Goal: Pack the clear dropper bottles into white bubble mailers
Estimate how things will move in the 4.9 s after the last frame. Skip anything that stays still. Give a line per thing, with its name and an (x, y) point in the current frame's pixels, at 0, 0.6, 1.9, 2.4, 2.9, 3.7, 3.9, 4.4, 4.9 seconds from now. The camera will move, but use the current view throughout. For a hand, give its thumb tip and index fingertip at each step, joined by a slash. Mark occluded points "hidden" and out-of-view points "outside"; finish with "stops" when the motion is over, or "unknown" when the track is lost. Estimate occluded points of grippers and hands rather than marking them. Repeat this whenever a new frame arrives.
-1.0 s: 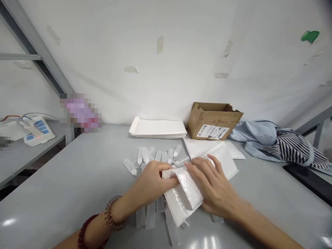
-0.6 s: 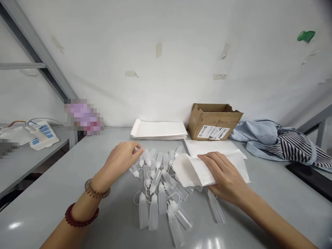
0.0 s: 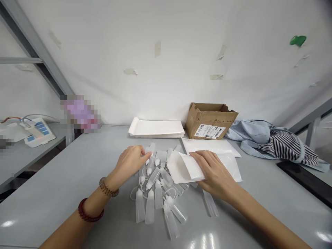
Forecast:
white bubble mailer: (205, 167) (205, 169) (205, 169) (204, 170) (206, 172) (206, 172) (209, 172) (214, 174) (211, 171)
clear dropper bottle: (147, 154) (165, 172) hidden hidden hidden hidden hidden hidden hidden
clear dropper bottle: (140, 155) (140, 155) (139, 154) (155, 147) (171, 171) hidden hidden hidden hidden
clear dropper bottle: (124, 166) (124, 166) (124, 166) (124, 166) (124, 166) (124, 166) (124, 166) (124, 166) (128, 158)
left hand: (150, 153)/(143, 160) (170, 170)/(164, 174) (141, 154)/(138, 156) (158, 149)/(155, 151) (175, 175)/(177, 169) (166, 171)/(171, 175) (168, 172)/(173, 174) (177, 181)/(182, 177) (137, 154)/(137, 153)
right hand: (198, 171)/(189, 156) (196, 173)/(185, 159) (197, 171)/(187, 156) (195, 172)/(186, 158) (194, 174)/(185, 159) (194, 173)/(186, 159) (193, 173)/(185, 159) (196, 177)/(182, 163) (196, 172)/(187, 158)

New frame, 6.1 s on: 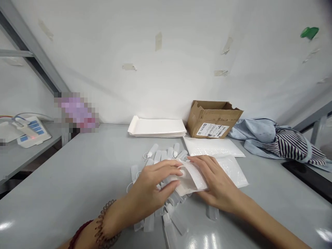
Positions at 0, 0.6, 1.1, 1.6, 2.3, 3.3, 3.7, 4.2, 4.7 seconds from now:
white bubble mailer: (213, 174) (213, 173) (213, 176) (209, 178) (207, 179) (241, 181) (233, 152) (215, 144) (216, 143)
left hand: (178, 181)/(185, 177) (172, 176)/(177, 178) (187, 192)/(197, 180) (180, 174)/(182, 179) (176, 165)/(164, 187) (186, 180)/(200, 174) (189, 153)/(188, 157) (193, 146)/(191, 150) (181, 142)/(180, 142)
right hand: (194, 181)/(187, 160) (196, 177)/(187, 160) (198, 180)/(184, 166) (190, 190)/(190, 157) (200, 183)/(179, 168) (220, 194)/(200, 187) (229, 153)/(224, 143) (201, 155)/(200, 141) (201, 153)/(203, 140)

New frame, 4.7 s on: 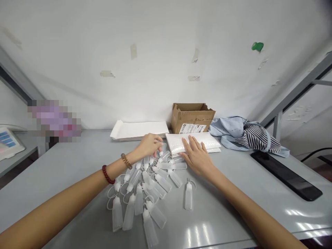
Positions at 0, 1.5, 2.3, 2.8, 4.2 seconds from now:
white bubble mailer: (193, 142) (186, 141) stops
white bubble mailer: (140, 129) (146, 139) (172, 157) (183, 179) (204, 158)
left hand: (162, 143)/(162, 144) (148, 150)/(147, 152) (142, 152)/(145, 145) (159, 187)/(148, 187) (203, 200)/(197, 182)
right hand: (181, 152)/(183, 140) (180, 157)/(178, 145) (185, 165)/(171, 153) (170, 196)/(158, 163) (190, 154)/(192, 135)

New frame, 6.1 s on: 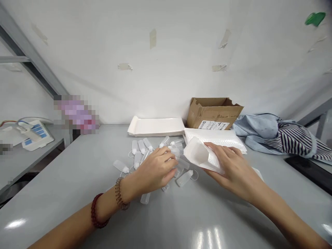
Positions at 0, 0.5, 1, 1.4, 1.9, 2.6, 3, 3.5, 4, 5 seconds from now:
white bubble mailer: (223, 165) (224, 167) (220, 179) (216, 183) (218, 181) (219, 180) (218, 182) (214, 180) (210, 187) (214, 181)
clear dropper bottle: (184, 178) (185, 188) (172, 169) (179, 171) hidden hidden hidden hidden hidden hidden
clear dropper bottle: (121, 167) (121, 167) (121, 167) (121, 167) (121, 167) (120, 168) (145, 166) (159, 169) hidden hidden
left hand: (177, 168)/(178, 168) (182, 191)/(178, 189) (174, 173)/(172, 169) (180, 173)/(187, 166) (178, 171)/(182, 176) (119, 171)/(124, 169) (148, 169)/(155, 158) (163, 174)/(168, 169) (174, 203)/(182, 215) (119, 183)/(118, 184)
right hand: (205, 165)/(203, 147) (205, 167)/(200, 147) (196, 179)/(187, 158) (195, 183)/(185, 160) (195, 180)/(190, 155) (200, 177)/(189, 167) (195, 179)/(190, 157) (196, 180)/(191, 157) (194, 195)/(179, 171) (196, 181)/(186, 161)

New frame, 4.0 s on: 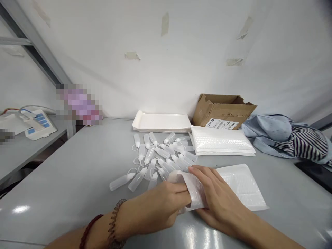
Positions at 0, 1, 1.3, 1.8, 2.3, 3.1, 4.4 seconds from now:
white bubble mailer: (220, 188) (224, 182) (222, 185) (221, 189) (225, 195) (230, 182) (219, 183)
clear dropper bottle: (121, 182) (123, 180) (155, 167) (183, 184) hidden hidden hidden
clear dropper bottle: (137, 140) (137, 140) (137, 140) (137, 140) (137, 140) (137, 139) (170, 168)
left hand: (180, 202)/(189, 215) (124, 177)/(122, 178) (152, 161)/(150, 157) (184, 189)/(190, 188) (183, 201)/(181, 221) (132, 142)/(143, 139) (165, 169)/(167, 173)
right hand: (201, 195)/(188, 170) (204, 181)/(194, 160) (201, 185)/(192, 164) (199, 188)/(190, 168) (200, 196)/(182, 177) (206, 187)/(202, 151) (201, 185)/(193, 159)

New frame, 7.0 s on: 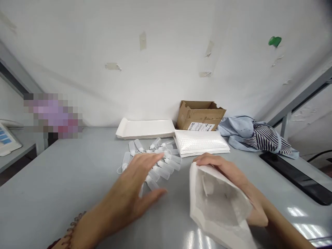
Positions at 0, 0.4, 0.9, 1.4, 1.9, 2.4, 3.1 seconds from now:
white bubble mailer: (222, 204) (189, 191) (193, 185) (194, 187) (192, 185) (206, 187) (215, 190)
left hand: (160, 183)/(162, 155) (163, 189)/(168, 186) (160, 188)/(164, 195) (169, 207)/(162, 211) (175, 208)/(169, 212) (165, 199)/(177, 197) (170, 201)/(178, 195)
right hand: (213, 200)/(198, 165) (184, 212)/(170, 187) (184, 208)/(172, 199) (175, 226)/(175, 225) (191, 230)/(180, 230) (192, 216)/(187, 224) (202, 220)/(185, 210)

